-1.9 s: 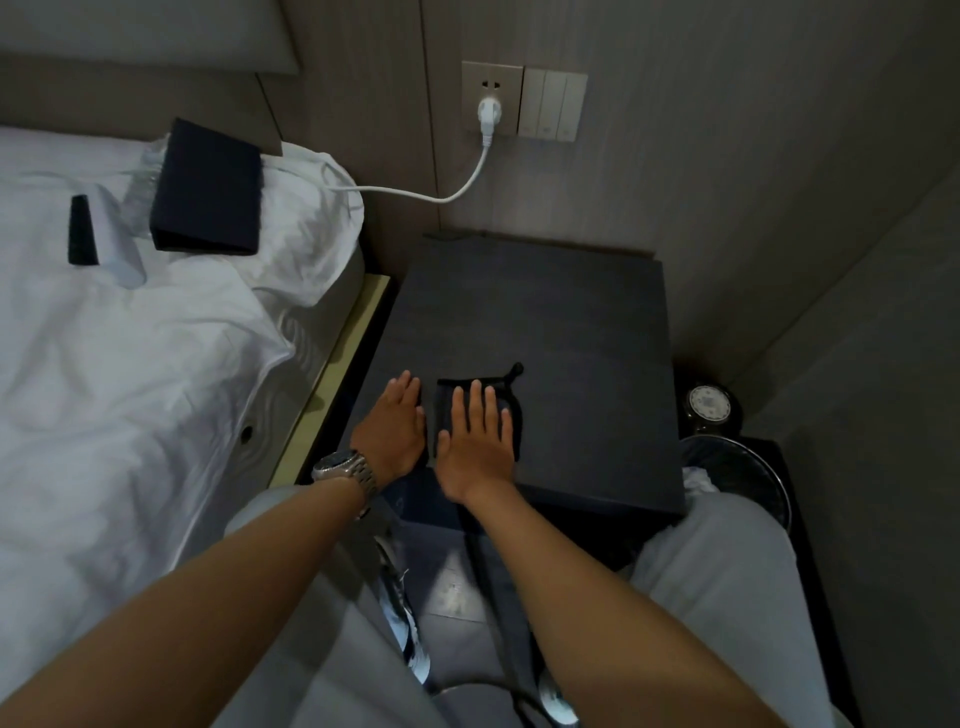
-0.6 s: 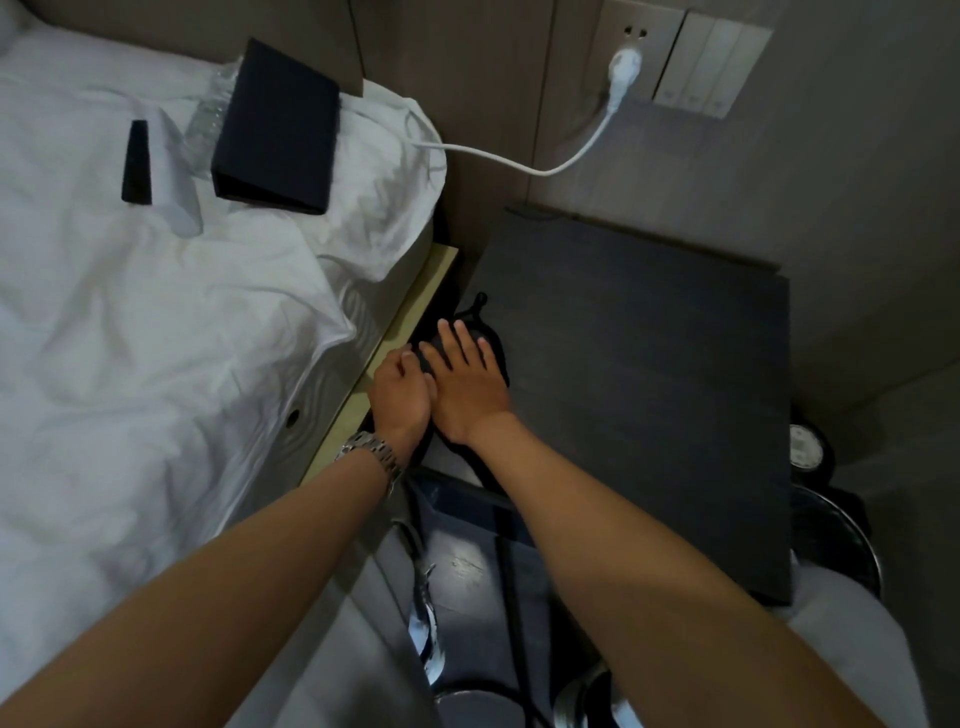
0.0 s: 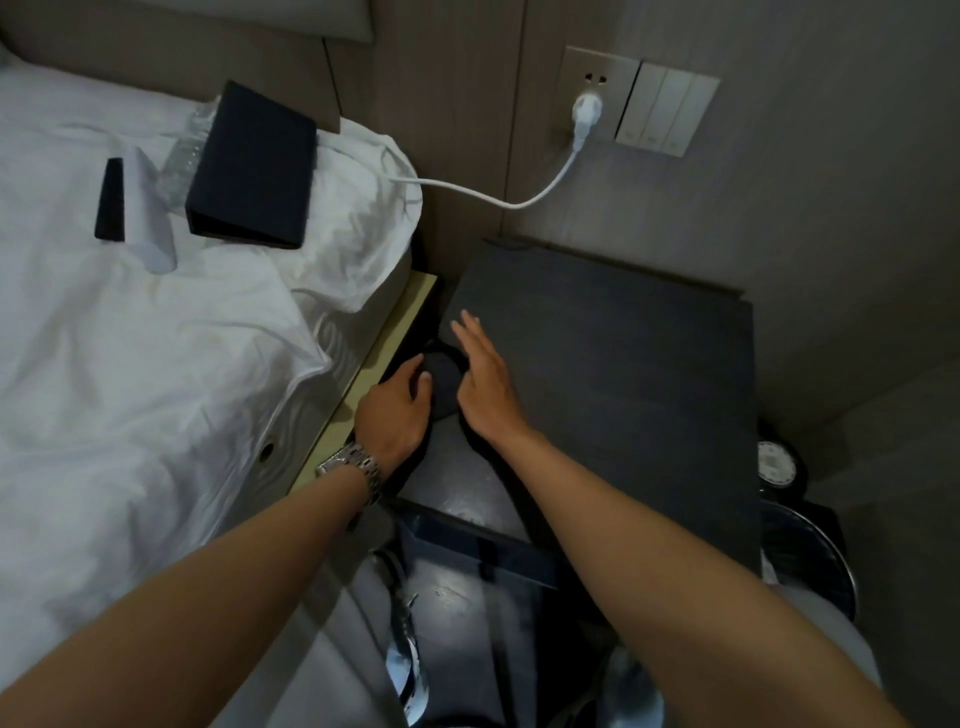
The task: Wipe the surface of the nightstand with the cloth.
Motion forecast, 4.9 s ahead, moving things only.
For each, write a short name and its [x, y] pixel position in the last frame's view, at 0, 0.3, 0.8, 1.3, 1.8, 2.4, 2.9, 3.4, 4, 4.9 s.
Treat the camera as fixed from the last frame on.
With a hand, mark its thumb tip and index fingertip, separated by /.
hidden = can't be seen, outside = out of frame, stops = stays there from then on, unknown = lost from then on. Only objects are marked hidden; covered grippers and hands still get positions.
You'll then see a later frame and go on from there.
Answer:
dark grey and blue cloth: [437, 381] [442, 379] [464, 304] [491, 249] [552, 257] [643, 284] [728, 303] [767, 299] [745, 307] [749, 413]
left hand: [426, 371]/[416, 348] [436, 366]/[417, 372] [461, 293]/[443, 310] [488, 242]/[467, 248] [556, 248]/[538, 257] [645, 276]/[627, 281] [727, 299]/[711, 296] [759, 277]/[764, 300] [672, 299]/[665, 277] [636, 402]/[636, 359]
right hand: [476, 381]/[461, 326] [532, 371]/[545, 333] [542, 321]/[549, 290] [528, 307]/[543, 273] [533, 308]/[548, 278] [593, 342]/[609, 307] [699, 336]/[711, 318] [719, 300]/[766, 269] [707, 310]/[725, 290] [726, 424]/[769, 411]

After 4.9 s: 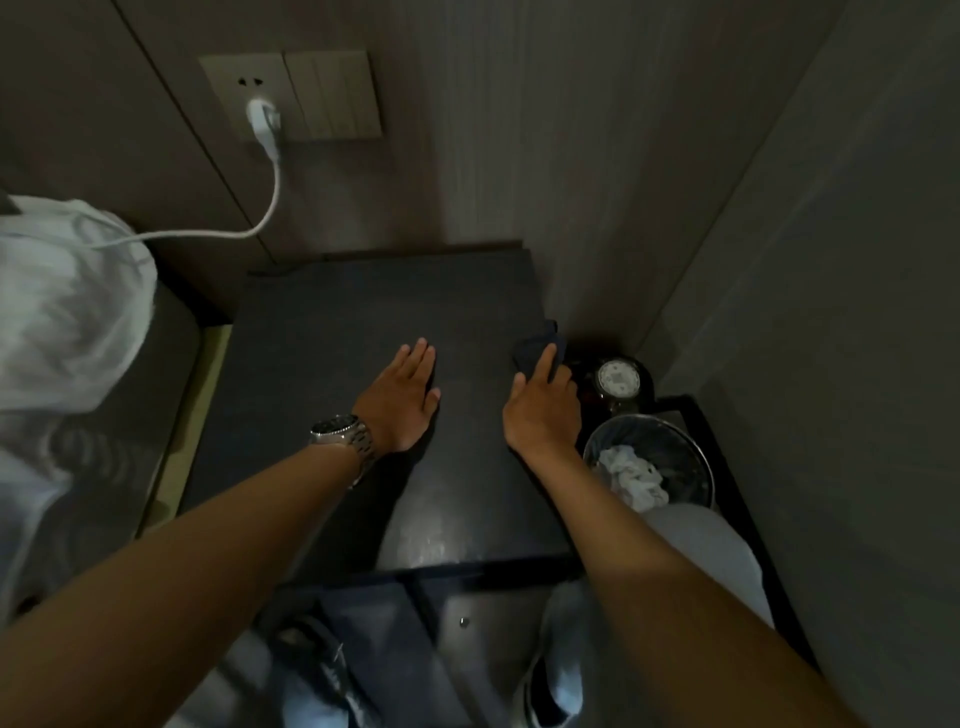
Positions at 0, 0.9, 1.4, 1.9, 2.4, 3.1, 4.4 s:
dark grey and blue cloth: [540, 354] [570, 511] [549, 519] [480, 516] [330, 525] [217, 523] [212, 400]
left hand: [436, 385]/[427, 342] [414, 495]/[406, 441] [401, 508]/[399, 452] [359, 509]/[354, 455] [248, 508]/[228, 469] [122, 480]/[177, 479] [156, 433]/[203, 432]
right hand: [523, 373]/[558, 345] [555, 546]/[588, 509] [540, 575]/[543, 537] [484, 566]/[458, 534] [335, 589]/[299, 566] [215, 604]/[191, 581] [173, 460]/[187, 440]

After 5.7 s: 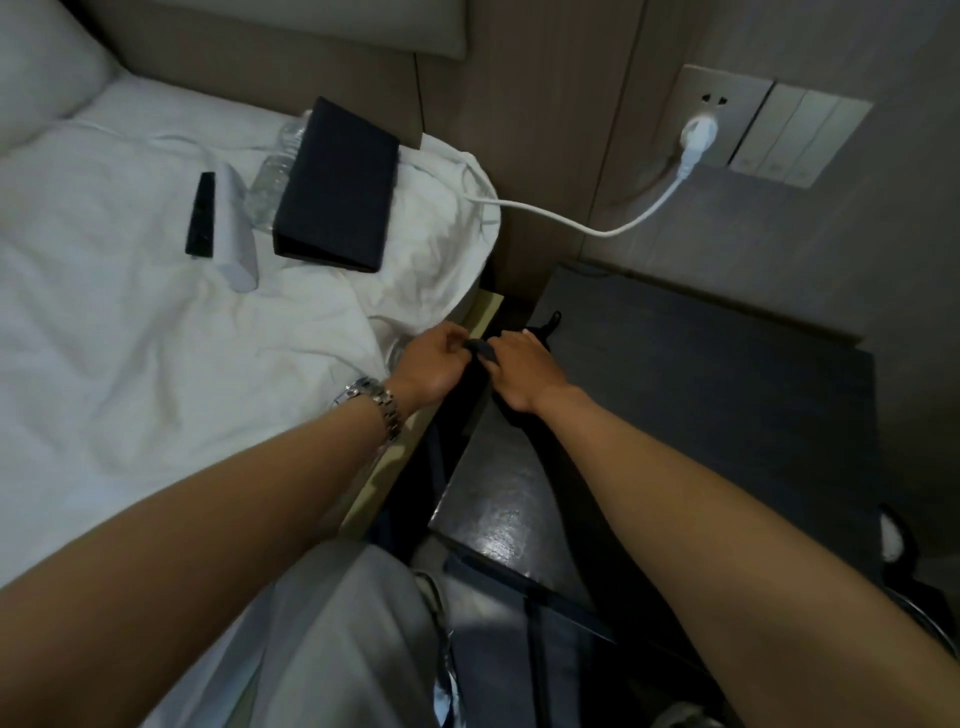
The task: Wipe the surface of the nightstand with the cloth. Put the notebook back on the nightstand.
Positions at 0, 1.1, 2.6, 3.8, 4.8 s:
dark grey and blue cloth: [498, 347] [442, 278] [689, 448] [749, 416] [731, 420]
dark navy notebook: [339, 188] [348, 179] [622, 406] [672, 520] [684, 442]
left hand: [463, 352]/[468, 340] [367, 234]/[277, 190] [646, 401]/[674, 427] [716, 565]/[699, 489] [664, 447]/[656, 437]
right hand: [484, 354]/[489, 363] [455, 241]/[452, 266] [658, 455]/[671, 401] [714, 457]/[750, 381] [831, 411]/[752, 431]

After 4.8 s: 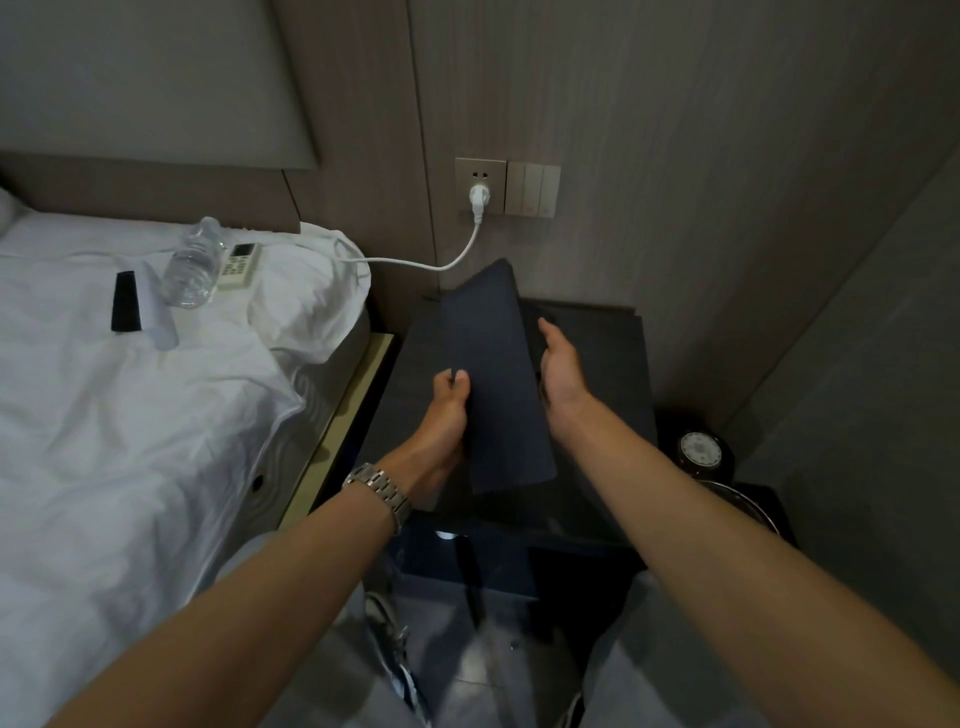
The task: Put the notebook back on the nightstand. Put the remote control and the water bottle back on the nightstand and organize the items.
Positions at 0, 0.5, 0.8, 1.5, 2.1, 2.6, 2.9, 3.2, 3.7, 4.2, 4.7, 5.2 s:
dark grey and blue cloth: [490, 340] [481, 340] [455, 363] [438, 427] [487, 444] [481, 451] [485, 453] [482, 436] [465, 407] [468, 405] [455, 395] [333, 336]
dark navy notebook: [498, 378] [482, 396] [440, 393] [409, 391] [424, 406] [426, 384] [429, 375] [436, 359] [435, 332] [437, 328] [425, 324] [425, 324]
left hand: [467, 371]/[473, 374] [463, 345]/[495, 357] [418, 340]/[468, 349] [376, 353]/[442, 359] [405, 367]/[437, 388] [423, 369]/[402, 375] [421, 366]/[396, 352] [433, 352]/[418, 338] [430, 322]/[418, 311] [432, 319]/[419, 310] [386, 319]/[381, 308] [263, 292]/[251, 277]
right hand: [538, 322]/[501, 342] [471, 350]/[444, 373] [441, 378]/[439, 352] [450, 465]/[437, 407] [491, 418]/[476, 417] [448, 389]/[460, 392] [448, 381]/[455, 391] [440, 373]/[470, 352] [436, 344]/[468, 326] [437, 341]/[470, 323] [439, 322]/[461, 320] [303, 311]/[332, 309]

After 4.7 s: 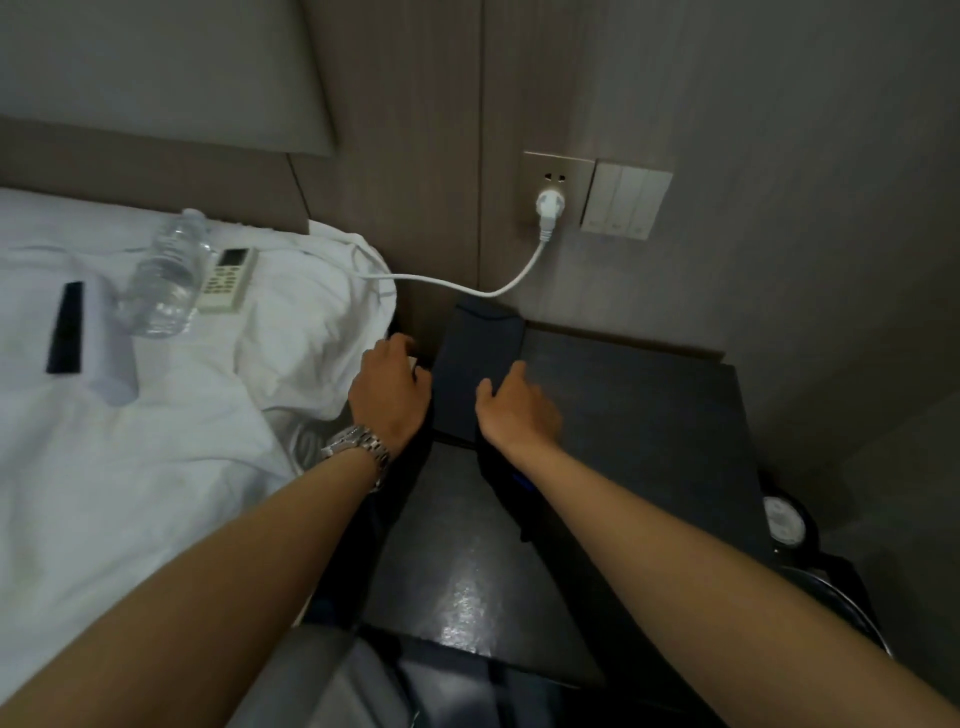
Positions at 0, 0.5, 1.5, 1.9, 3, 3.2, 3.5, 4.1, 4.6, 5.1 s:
dark grey and blue cloth: [507, 474] [351, 400] [276, 387] [306, 400] [576, 397] [579, 439] [581, 491] [649, 517] [601, 468] [609, 534]
white remote control: [226, 279] [226, 279] [226, 279] [251, 263] [571, 465] [548, 438] [534, 424] [548, 470] [553, 455] [532, 445]
left hand: [420, 367]/[412, 349] [257, 332]/[241, 308] [254, 284]/[204, 285] [250, 293]/[218, 290] [549, 423]/[603, 436] [531, 416]/[592, 430] [515, 416]/[575, 433] [588, 484]/[541, 458] [563, 449]/[599, 459] [532, 430]/[560, 444]
right hand: [491, 377]/[516, 370] [310, 368]/[350, 358] [245, 358]/[271, 345] [290, 348]/[309, 338] [567, 426]/[554, 374] [587, 489]/[552, 427] [582, 569]/[553, 496] [689, 462]/[668, 497] [593, 484]/[569, 500] [616, 547]/[600, 561]

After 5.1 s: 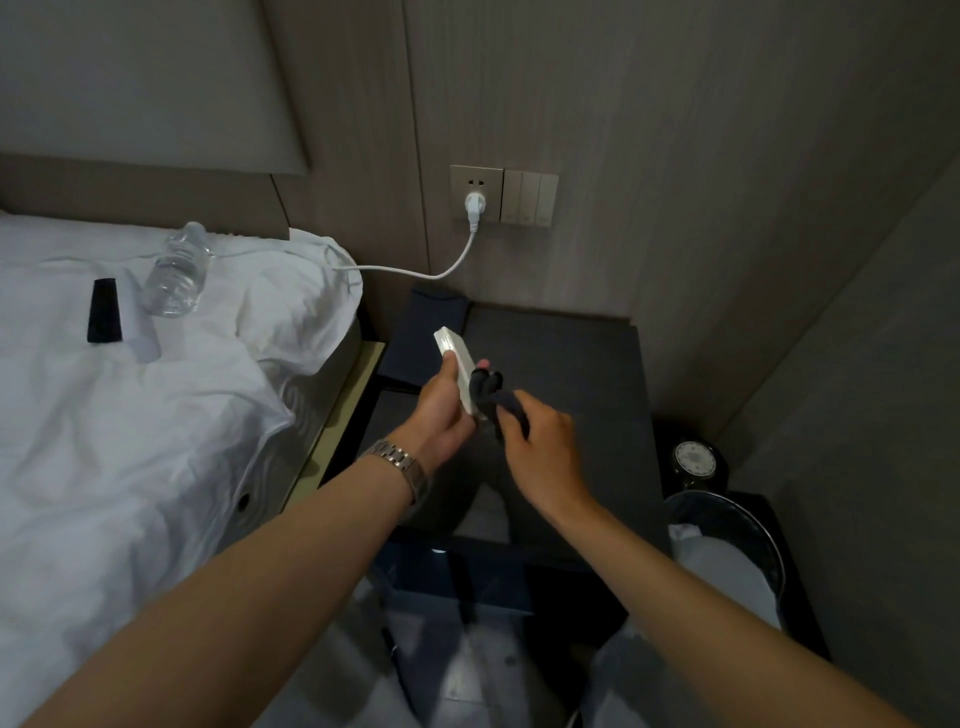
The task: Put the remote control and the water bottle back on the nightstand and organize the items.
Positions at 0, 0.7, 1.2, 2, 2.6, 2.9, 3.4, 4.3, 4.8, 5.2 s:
dark grey and blue cloth: [497, 399] [531, 424] [520, 408] [524, 405] [384, 383] [278, 359] [239, 338] [367, 365] [562, 402] [577, 406]
white remote control: [459, 369] [500, 362] [500, 340] [500, 329] stops
clear plastic water bottle: [177, 272] [177, 272] [177, 272] [177, 272] [177, 272] [177, 272] [176, 257] [315, 274] [510, 322] [539, 328]
left hand: [454, 352]/[480, 369] [496, 367]/[501, 365] [501, 341]/[496, 345] [486, 341]/[478, 335] [324, 303]/[325, 308] [219, 293]/[203, 275] [196, 285]/[137, 260] [328, 301]/[309, 297] [534, 380]/[502, 345] [561, 367]/[545, 329]
right hand: [502, 408]/[491, 417] [503, 378]/[503, 384] [498, 363]/[501, 348] [506, 346]/[531, 337] [351, 324]/[357, 327] [247, 303]/[250, 314] [206, 294]/[205, 282] [314, 292]/[321, 310] [517, 365]/[518, 343] [543, 365]/[550, 335]

